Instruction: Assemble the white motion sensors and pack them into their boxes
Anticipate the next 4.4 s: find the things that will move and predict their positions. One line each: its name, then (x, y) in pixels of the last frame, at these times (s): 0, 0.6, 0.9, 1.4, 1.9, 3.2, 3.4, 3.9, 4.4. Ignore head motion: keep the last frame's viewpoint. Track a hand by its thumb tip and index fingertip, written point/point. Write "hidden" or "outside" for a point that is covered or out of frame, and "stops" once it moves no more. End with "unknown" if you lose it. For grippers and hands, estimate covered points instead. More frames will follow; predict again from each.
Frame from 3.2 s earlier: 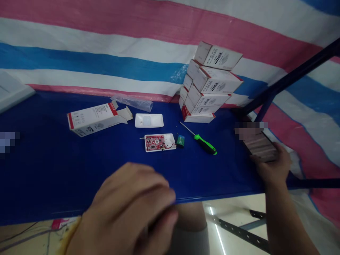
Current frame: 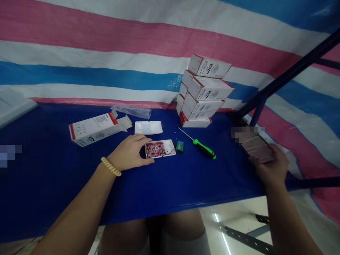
black smartphone: (255, 145) (255, 145) (255, 145) (255, 146) (255, 145) (245, 144) (246, 145) (250, 146) hidden
right hand: (248, 154)/(265, 143) (249, 154)/(265, 143) (248, 154)/(265, 143) (248, 154)/(263, 143) (247, 154)/(264, 143) (242, 154)/(252, 146) (242, 153)/(257, 146) (244, 155)/(259, 145) unknown

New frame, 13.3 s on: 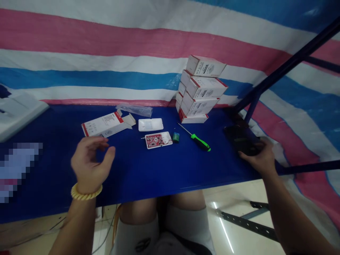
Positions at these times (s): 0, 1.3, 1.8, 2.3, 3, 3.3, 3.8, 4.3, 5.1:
black smartphone: hidden (243, 140) (243, 141) (241, 143) (232, 134) (234, 135) stops
left hand: (116, 148)/(105, 139) (124, 117)/(119, 109) (120, 118)/(118, 110) (120, 118)/(117, 110) (119, 117)/(116, 111) (121, 118)/(119, 112) (127, 121)/(125, 115) stops

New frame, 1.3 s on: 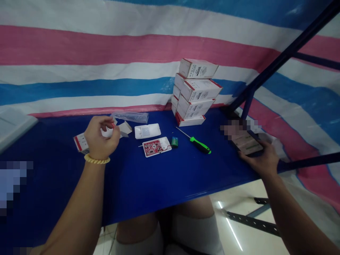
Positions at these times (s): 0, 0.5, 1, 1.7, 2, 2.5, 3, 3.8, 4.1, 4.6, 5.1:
black smartphone: (243, 140) (242, 140) (240, 142) (231, 133) (232, 135) stops
left hand: (118, 127)/(113, 120) (115, 128)/(112, 121) (114, 128)/(111, 120) (113, 128)/(110, 121) (115, 128)/(113, 122) (122, 131)/(119, 125) stops
right hand: (239, 150)/(256, 141) (236, 150)/(255, 140) (238, 151)/(249, 148) (229, 143)/(238, 134) (230, 143)/(237, 136) (238, 147)/(240, 143) (241, 148)/(239, 142) (241, 148)/(239, 142) (243, 148)/(245, 147) (237, 146)/(241, 144) (239, 146)/(241, 146)

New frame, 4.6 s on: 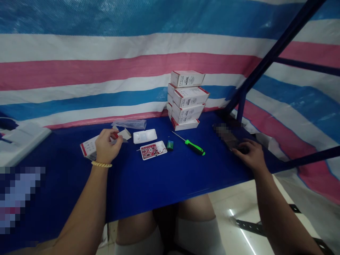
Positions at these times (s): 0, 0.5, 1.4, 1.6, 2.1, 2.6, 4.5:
left hand: (120, 136)/(119, 132) (121, 136)/(119, 133) (120, 136)/(120, 132) (120, 136)/(119, 132) (121, 135)/(120, 132) (121, 135)/(120, 132) (129, 138)/(129, 135)
right hand: (232, 147)/(237, 145) (234, 146)/(237, 146) (239, 149)/(238, 147) (235, 147)/(238, 143) (237, 148)/(239, 147) (232, 148)/(238, 140) (221, 134)/(227, 134)

